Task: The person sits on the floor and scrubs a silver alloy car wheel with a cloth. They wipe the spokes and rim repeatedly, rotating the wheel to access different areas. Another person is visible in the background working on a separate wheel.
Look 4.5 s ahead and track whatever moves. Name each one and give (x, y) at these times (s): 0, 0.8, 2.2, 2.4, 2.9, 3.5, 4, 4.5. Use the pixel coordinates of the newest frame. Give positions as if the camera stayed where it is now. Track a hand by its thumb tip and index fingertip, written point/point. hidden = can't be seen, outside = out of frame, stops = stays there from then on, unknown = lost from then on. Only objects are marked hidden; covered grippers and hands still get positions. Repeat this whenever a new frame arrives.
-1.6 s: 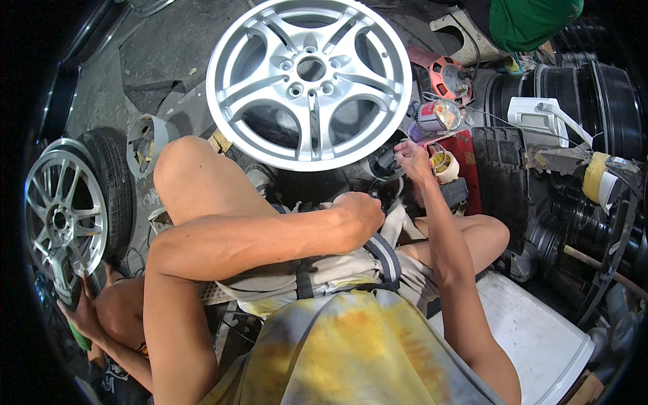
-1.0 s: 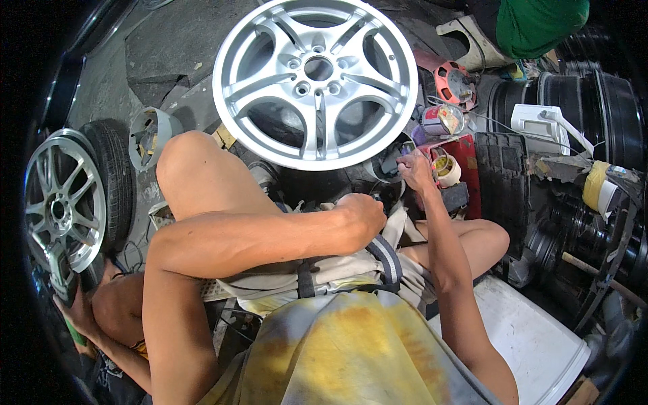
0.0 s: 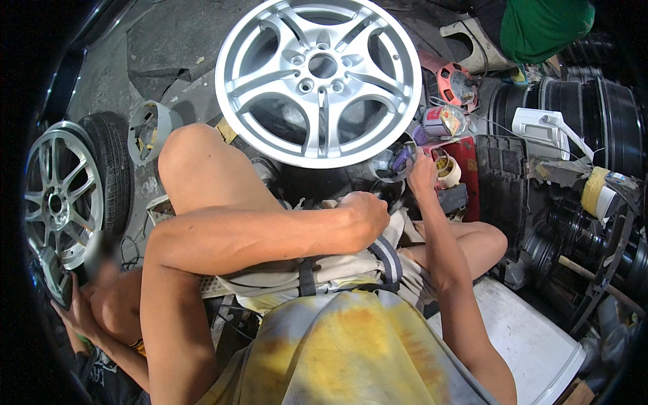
beige cloth rag: (331, 204) (336, 204) hidden hidden (340, 206) (383, 177) (422, 152) (407, 143)
left hand: (355, 233)/(361, 227) (360, 235)/(367, 227) (354, 236)/(354, 232) (351, 239)/(355, 234) (352, 239)/(361, 231) (380, 186)/(381, 178) (415, 157)/(418, 143) (408, 138)/(398, 135)
right hand: (411, 160)/(416, 161) (425, 158)/(427, 157) (397, 151)/(400, 147) (403, 156)/(409, 153) (410, 157)/(418, 153) (411, 162)/(415, 156) (422, 160)/(413, 150) (415, 160)/(403, 155)

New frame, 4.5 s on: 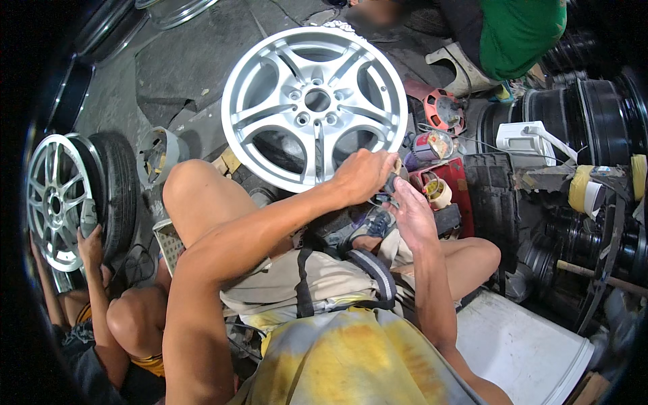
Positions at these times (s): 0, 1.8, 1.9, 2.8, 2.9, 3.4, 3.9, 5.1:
beige cloth rag: (396, 167) hidden hidden (342, 62) (336, 62) hidden hidden hidden
dark gray sandpaper piece: (392, 183) hidden hidden (394, 150) (396, 148) (402, 119) (398, 137) (404, 106)
left hand: (396, 162)/(387, 161) (404, 164)/(395, 159) (400, 165)/(388, 162) (347, 27)/(338, 75) (338, 25)/(332, 72) (363, 27)/(350, 72) (350, 24)/(337, 67) (358, 30)/(344, 72)
right hand: (404, 181)/(393, 178) (397, 171)/(381, 157) (393, 173)/(375, 160) (395, 163)/(397, 150) (397, 158)/(400, 145) (404, 132)/(408, 122) (403, 145)/(403, 132) (404, 123)/(408, 111)

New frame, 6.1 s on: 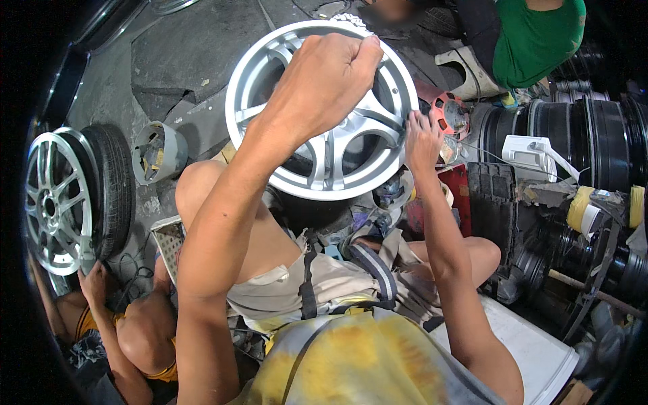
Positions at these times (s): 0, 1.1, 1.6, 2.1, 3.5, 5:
dark gray sandpaper piece: (410, 115) (409, 124) (402, 128) (404, 124) (410, 115) (411, 194)
left hand: (376, 41)/(353, 79) (384, 43)/(358, 81) (390, 48)/(364, 86) (379, 47)/(355, 84) (372, 52)/(348, 87) (399, 120)/(411, 103)
right hand: (409, 131)/(413, 119) (408, 144)/(410, 131) (404, 141)/(407, 129) (410, 143)/(407, 129) (405, 134)/(411, 119) (419, 194)/(413, 195)

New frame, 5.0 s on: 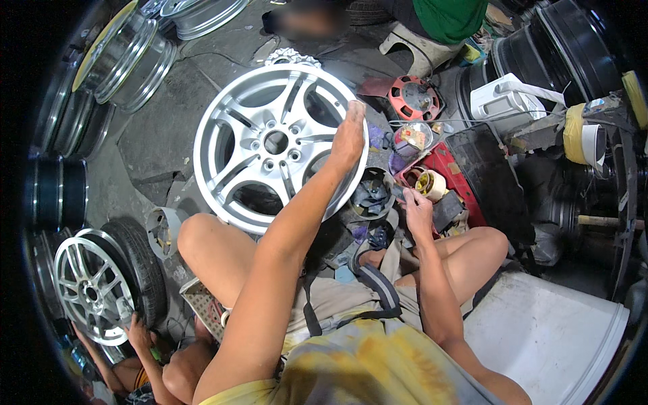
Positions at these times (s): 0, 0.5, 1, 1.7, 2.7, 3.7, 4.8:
beige cloth rag: hidden (310, 206) (169, 122) (148, 133) hidden hidden (284, 210)
dark gray sandpaper piece: (400, 193) (401, 184) (391, 182) hidden hidden hidden hidden
left hand: (357, 128)/(362, 106) (316, 193)/(320, 188) (155, 114)/(170, 107) (166, 122)/(164, 117) (310, 184)/(313, 173) (338, 196)/(342, 187) (275, 200)/(280, 189)
right hand: (407, 191)/(404, 193) (399, 186)/(396, 184) (385, 197)/(387, 191) (385, 202)/(391, 199) (389, 198)/(388, 191) (377, 199)/(383, 200) (380, 199)/(384, 191)

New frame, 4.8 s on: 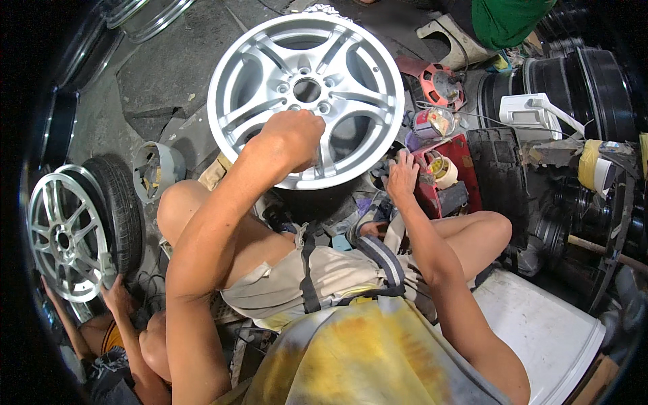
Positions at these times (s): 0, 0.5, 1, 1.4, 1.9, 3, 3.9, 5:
left hand: (300, 149)/(305, 139) (300, 140)/(302, 135) (299, 138)/(300, 135) (299, 136)/(301, 131) (307, 136)/(308, 130) (304, 133)/(308, 128) (303, 138)/(308, 130) (337, 152)/(341, 138)
right hand: (389, 174)/(394, 167) (398, 170)/(402, 166) (372, 167)/(379, 146) (396, 159)/(404, 157) (395, 165)/(403, 166) (399, 163)/(406, 161) (402, 161)/(403, 160) (399, 161)/(402, 158)

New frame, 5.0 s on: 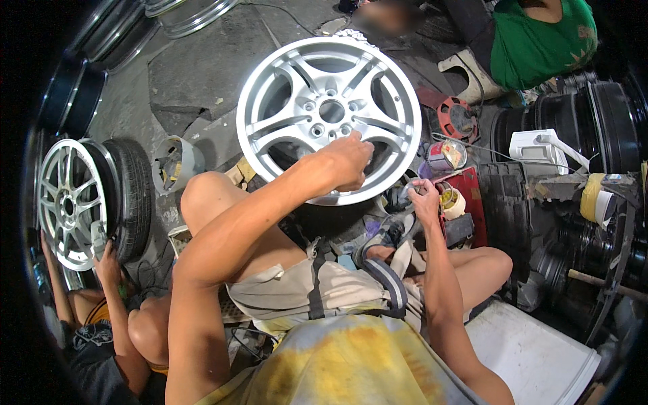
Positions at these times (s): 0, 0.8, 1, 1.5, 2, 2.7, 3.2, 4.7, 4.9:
beige cloth rag: hidden (410, 187) (414, 189) (382, 155) (382, 185) (312, 148) (310, 164) (310, 157) (314, 156)
blue-gray sandpaper piece: (411, 191) (414, 189) (415, 188) (418, 185) (406, 199) (408, 143) (393, 95) (391, 84) (389, 84)
left hand: (354, 171)/(359, 159) (412, 184)/(411, 169) (418, 184)/(406, 171) (388, 151)/(390, 151) (405, 184)/(398, 183) (363, 158)/(359, 152) (352, 183)/(351, 181) (356, 173)/(358, 171) (356, 174)/(358, 173)
right hand: (411, 188)/(413, 187) (415, 187)/(413, 180) (422, 185)/(415, 172) (430, 183)/(420, 176) (413, 188)/(403, 191) (407, 150)/(408, 149) (396, 102)/(396, 100) (394, 96)/(395, 93) (393, 94)/(393, 91)

